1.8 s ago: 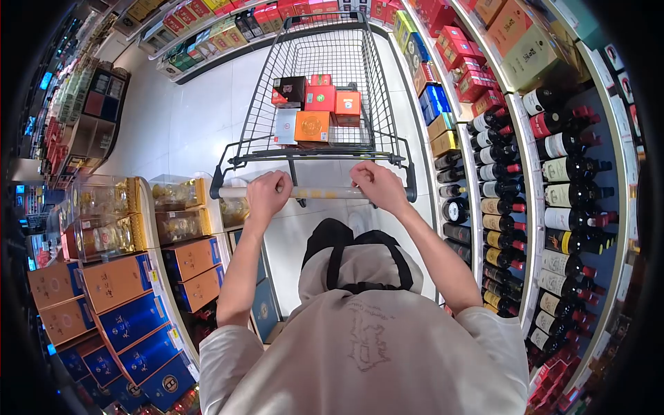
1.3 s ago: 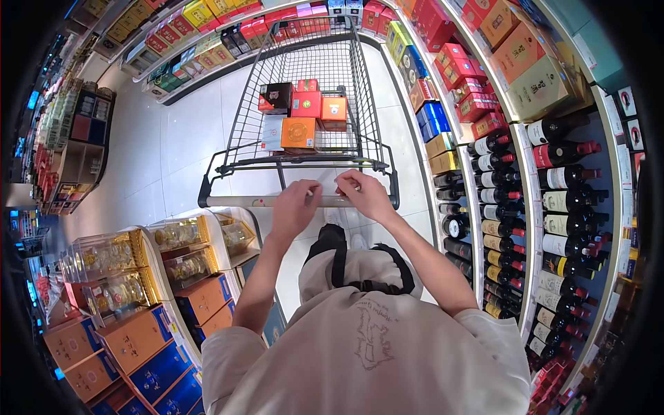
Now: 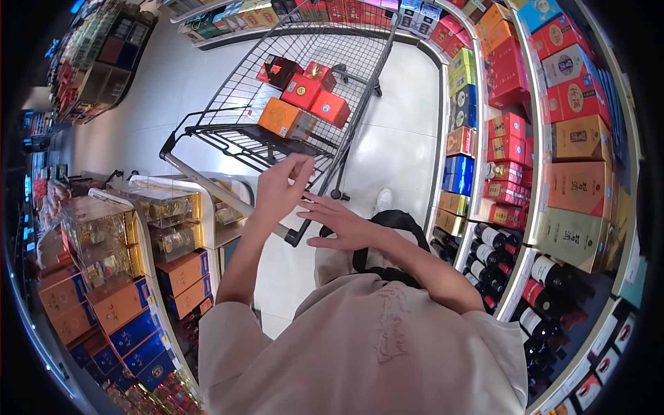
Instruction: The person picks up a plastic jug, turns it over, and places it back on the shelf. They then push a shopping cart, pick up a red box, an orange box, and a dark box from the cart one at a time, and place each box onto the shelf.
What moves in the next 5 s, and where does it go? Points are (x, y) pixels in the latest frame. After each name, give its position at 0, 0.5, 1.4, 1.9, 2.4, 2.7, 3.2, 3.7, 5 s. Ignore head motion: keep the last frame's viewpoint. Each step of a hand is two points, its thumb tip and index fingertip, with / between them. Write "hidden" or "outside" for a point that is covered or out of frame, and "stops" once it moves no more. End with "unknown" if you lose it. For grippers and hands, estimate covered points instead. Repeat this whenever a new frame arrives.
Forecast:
tall red box with gold band and blue sticker: (330, 108) (330, 108) (341, 98) (340, 70) (320, 42) (321, 42) (365, 28) (465, 50) (527, 76)
left hand: (306, 165)/(307, 163) (316, 128)/(330, 110) (328, 106)/(339, 89) (328, 84)/(336, 56) (313, 40)/(292, 18) (304, 24)/(286, 20) outside (472, 31)/(471, 12) (531, 57)/(559, 67)
right hand: (312, 245)/(300, 218) (372, 148)/(360, 148) (401, 81)/(396, 80) (389, 72)/(383, 74) (366, 40)/(358, 46) (361, 35)/(338, 42) (402, 43)/(379, 40) (477, 79)/(459, 59) (519, 101)/(516, 91)

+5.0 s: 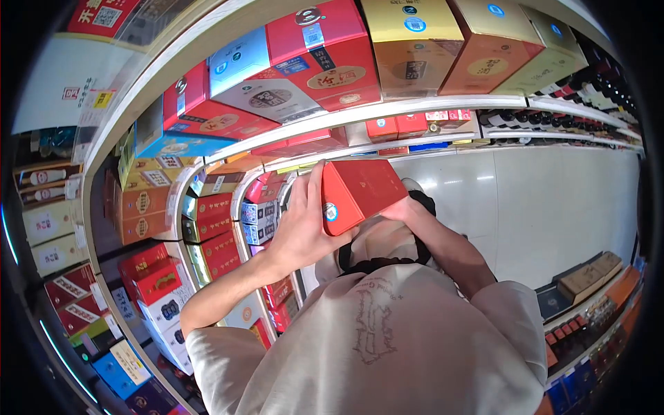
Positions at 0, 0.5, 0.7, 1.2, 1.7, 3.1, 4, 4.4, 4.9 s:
tall red box with gold band and blue sticker: (360, 193) (364, 205) (370, 209) (378, 203) (367, 180) (368, 150) (363, 132) stops
left hand: (353, 230)/(319, 158) (348, 236)/(352, 162) (349, 237)/(355, 169) (355, 228)/(354, 170) (355, 207)/(371, 169) (350, 170)/(359, 132) (353, 145)/(352, 115) stops
right hand: (381, 171)/(360, 168) (374, 195)/(368, 177) (372, 202)/(371, 180) (401, 196)/(378, 188) (382, 169)/(363, 165) (373, 160)/(354, 156) (368, 141)/(353, 140) (362, 146)/(356, 143) (356, 146)/(354, 140)

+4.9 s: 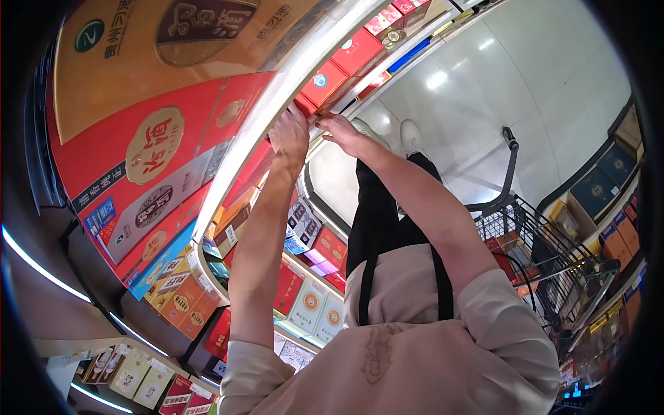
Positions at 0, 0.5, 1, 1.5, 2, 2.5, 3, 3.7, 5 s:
tall red box with gold band and blue sticker: (303, 106) (304, 124) stops
left hand: (308, 123)/(282, 97) (354, 182)/(342, 156) (408, 298)/(413, 301) (396, 315)/(407, 322) (345, 305)/(359, 316) (423, 284)/(435, 292) (508, 338)/(502, 341) (515, 325)/(511, 330) (478, 316)/(473, 315)
right hand: (318, 121)/(314, 113) (362, 145)/(347, 144) (490, 181)/(472, 172) (511, 255)/(501, 236) (441, 289)/(436, 272) (475, 323)/(478, 309) (475, 343)/(481, 333) (488, 310)/(478, 313) (455, 288)/(457, 301)

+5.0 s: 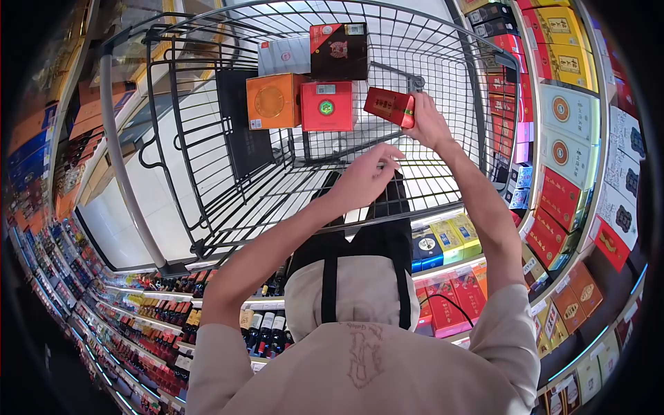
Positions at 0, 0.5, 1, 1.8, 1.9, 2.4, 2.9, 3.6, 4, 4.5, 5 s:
slim red box with gold label and green ribbon: (390, 107) (398, 106) (402, 106) (418, 192) (415, 218) (377, 287) (323, 333) (320, 367) (298, 364) (296, 356) (304, 365)
left hand: (393, 166)/(400, 158) (374, 100)/(368, 115) (370, 89)/(374, 92) (345, 200)/(360, 189) (343, 242)/(355, 222) (330, 291)/(341, 271) (309, 336)/(305, 323) (327, 379)/(314, 361) (311, 378)/(304, 357) (307, 381)/(307, 366) (316, 389)/(317, 376)
right hand: (408, 128)/(411, 94) (419, 123)/(427, 93) (415, 125)/(429, 93) (438, 239)/(464, 180) (437, 263)/(464, 208) (395, 349)/(372, 351) (338, 375)/(305, 385) (326, 392)/(302, 404) (301, 395)/(255, 389) (278, 381)/(244, 361) (271, 389)/(256, 366)

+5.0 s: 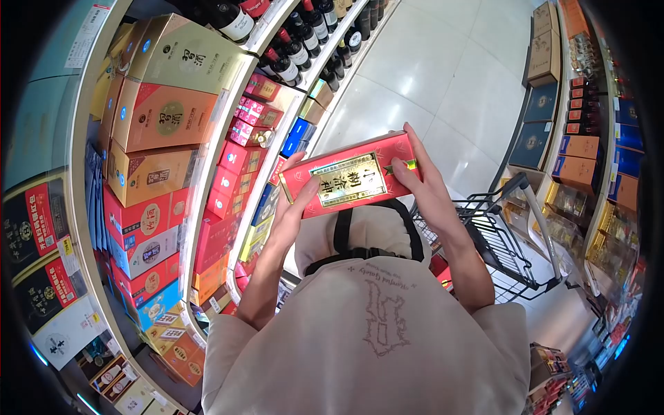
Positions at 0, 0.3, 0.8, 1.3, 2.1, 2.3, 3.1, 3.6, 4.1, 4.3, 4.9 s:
slim red box with gold label and green ribbon: (351, 177) (352, 176) (347, 170) (324, 139) (295, 99) (292, 98) (281, 95) (271, 96) stops
left hand: (314, 180)/(302, 154) (311, 180)/(301, 158) (312, 178)/(303, 160) (307, 155)/(279, 135) (280, 117)/(299, 110) (282, 116)/(299, 110) (275, 107)/(282, 97) (271, 106)/(277, 96) (278, 104)/(282, 96) stops
right hand: (394, 159)/(407, 128) (429, 133)/(402, 124) (386, 144)/(393, 118) (341, 97)/(344, 109) (279, 95)/(295, 69) (275, 97)/(290, 72) (288, 89)/(265, 76) (277, 92)/(256, 85) (276, 96)/(258, 92) (272, 97)/(256, 91) (271, 106)/(262, 90)

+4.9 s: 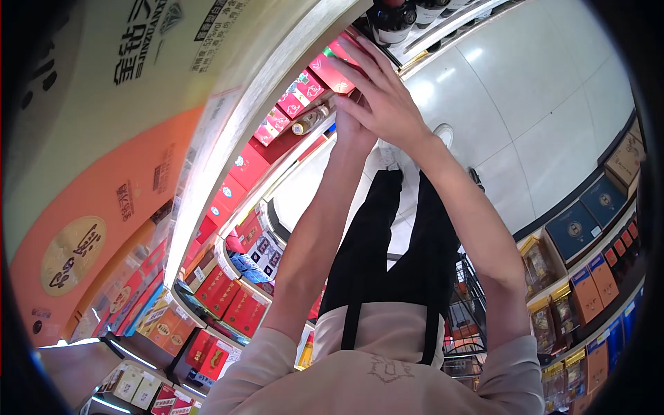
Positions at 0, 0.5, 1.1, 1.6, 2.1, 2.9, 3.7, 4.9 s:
left hand: (345, 80)/(361, 69) (344, 85)/(356, 73) (344, 81)/(361, 68) (356, 147)/(373, 144) (456, 349)/(462, 335) (530, 396)/(525, 385) (427, 410)/(428, 404) (428, 338)/(430, 354)
right hand: (343, 100)/(334, 60) (334, 87)/(372, 47) (341, 80)/(375, 41) (418, 161)/(419, 144) (514, 303)/(510, 285) (441, 397)/(446, 388) (380, 398)/(386, 393) (396, 368)/(400, 363)

